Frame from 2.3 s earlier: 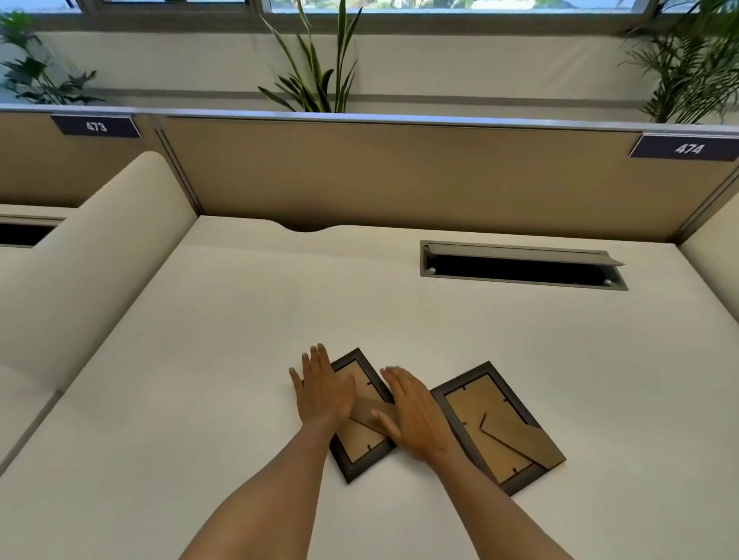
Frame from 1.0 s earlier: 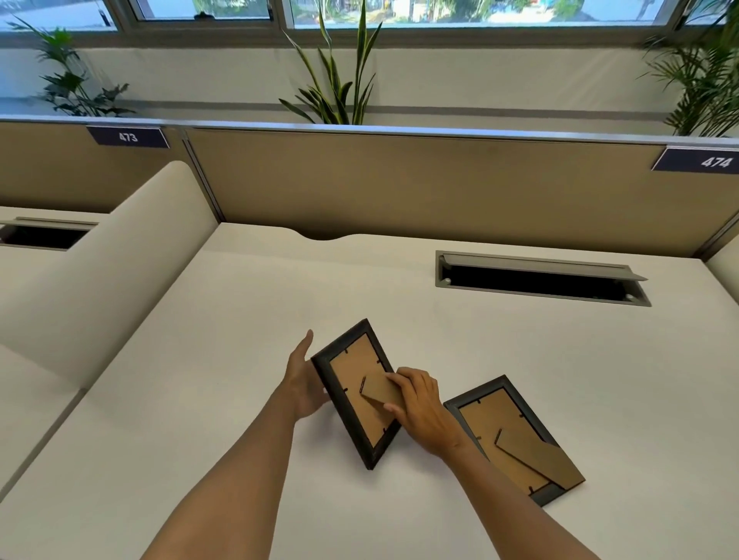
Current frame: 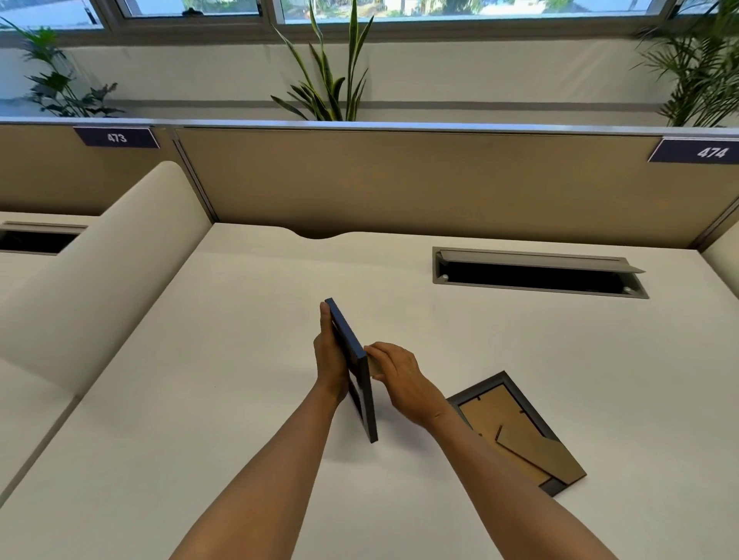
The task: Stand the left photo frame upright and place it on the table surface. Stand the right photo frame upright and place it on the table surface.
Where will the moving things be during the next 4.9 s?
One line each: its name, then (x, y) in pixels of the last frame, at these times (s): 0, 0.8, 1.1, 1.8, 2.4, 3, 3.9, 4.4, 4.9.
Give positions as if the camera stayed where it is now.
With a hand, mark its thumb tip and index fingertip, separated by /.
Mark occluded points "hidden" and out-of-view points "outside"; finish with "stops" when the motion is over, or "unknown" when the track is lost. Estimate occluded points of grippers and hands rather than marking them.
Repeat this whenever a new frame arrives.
dark photo frame with donut picture: (354, 367) (341, 362) (336, 360) (322, 350) stops
dark photo frame with pastel candy picture: (515, 434) (515, 434) (515, 434) (515, 434) (515, 434) (515, 434) (507, 440) (483, 424) (475, 410)

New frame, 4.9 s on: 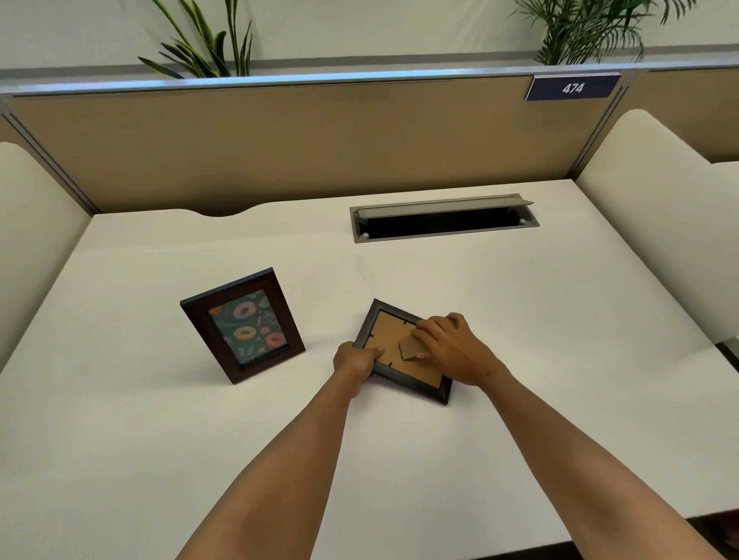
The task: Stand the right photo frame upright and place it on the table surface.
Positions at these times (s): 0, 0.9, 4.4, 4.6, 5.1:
dark photo frame with pastel candy picture: (406, 351) (384, 310) (383, 292) (391, 307) (394, 306)
left hand: (384, 347)/(366, 351) (361, 308)/(357, 309) (411, 283)/(377, 296) (375, 279)/(360, 297) (358, 291)/(361, 306)
right hand: (420, 349)/(421, 331) (400, 353)/(415, 309) (394, 354)/(390, 342) (410, 348)/(406, 324) (416, 344)/(410, 323)

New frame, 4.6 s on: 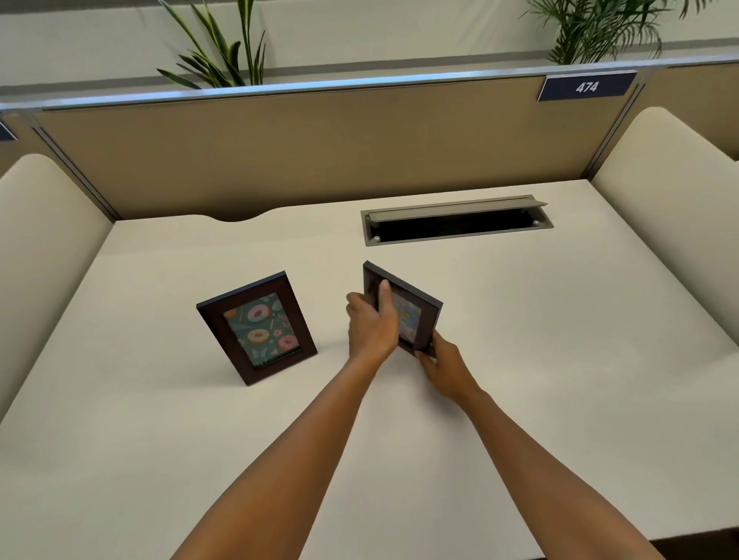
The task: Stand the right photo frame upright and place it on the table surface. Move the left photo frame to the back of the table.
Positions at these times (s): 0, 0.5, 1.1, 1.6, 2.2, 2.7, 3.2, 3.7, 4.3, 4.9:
dark photo frame with donut picture: (260, 329) (260, 329) (260, 329) (260, 329) (260, 329) (260, 329) (259, 327) (266, 292) (258, 245) (259, 244)
left hand: (386, 282)/(371, 300) (369, 294)/(372, 309) (366, 303)/(367, 324) (351, 313)/(355, 324) (260, 361)/(263, 368) (225, 360)/(229, 353) (223, 358)/(234, 350) (225, 317)/(233, 309) (225, 271)/(234, 261) (223, 270)/(229, 260)
right hand: (422, 351)/(417, 327) (427, 347)/(422, 325) (417, 351)/(420, 326) (417, 350)/(451, 320) (343, 363)/(341, 340) (305, 335)/(311, 312) (310, 337)/(305, 320) (314, 306)/(309, 290) (303, 259)/(297, 246) (297, 263)/(293, 247)

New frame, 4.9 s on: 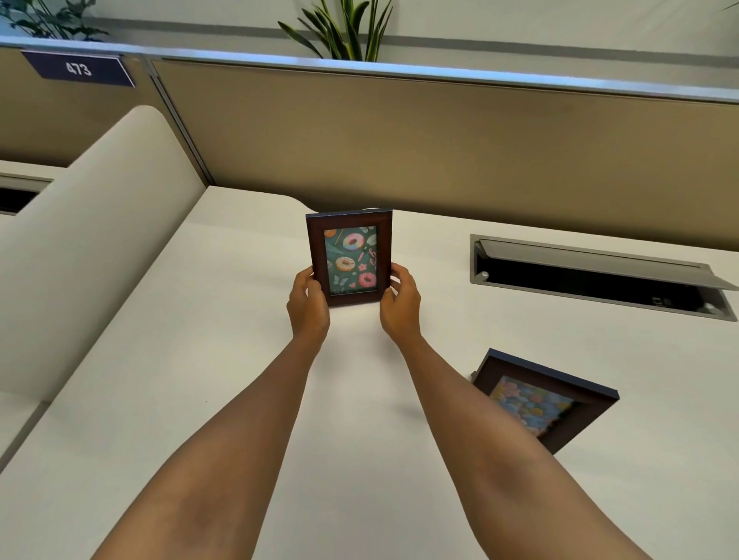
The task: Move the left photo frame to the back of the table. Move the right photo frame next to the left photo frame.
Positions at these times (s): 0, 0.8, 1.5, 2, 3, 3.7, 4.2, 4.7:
dark photo frame with pastel candy picture: (538, 404) (538, 404) (538, 404) (519, 407) (484, 365) (453, 270) (436, 259) (428, 260)
left hand: (307, 283)/(315, 270) (317, 331)/(308, 307) (416, 397)/(422, 382) (464, 400)/(470, 418) (439, 358)/(440, 384) (410, 261)/(407, 296) (396, 249)/(394, 286) (391, 259)/(391, 289)
right hand: (389, 290)/(388, 269) (368, 318)/(373, 276) (584, 444)/(616, 419) (569, 463)/(573, 442) (532, 416)/(545, 384) (498, 301)/(499, 283) (478, 286)/(479, 269) (469, 287)/(472, 270)

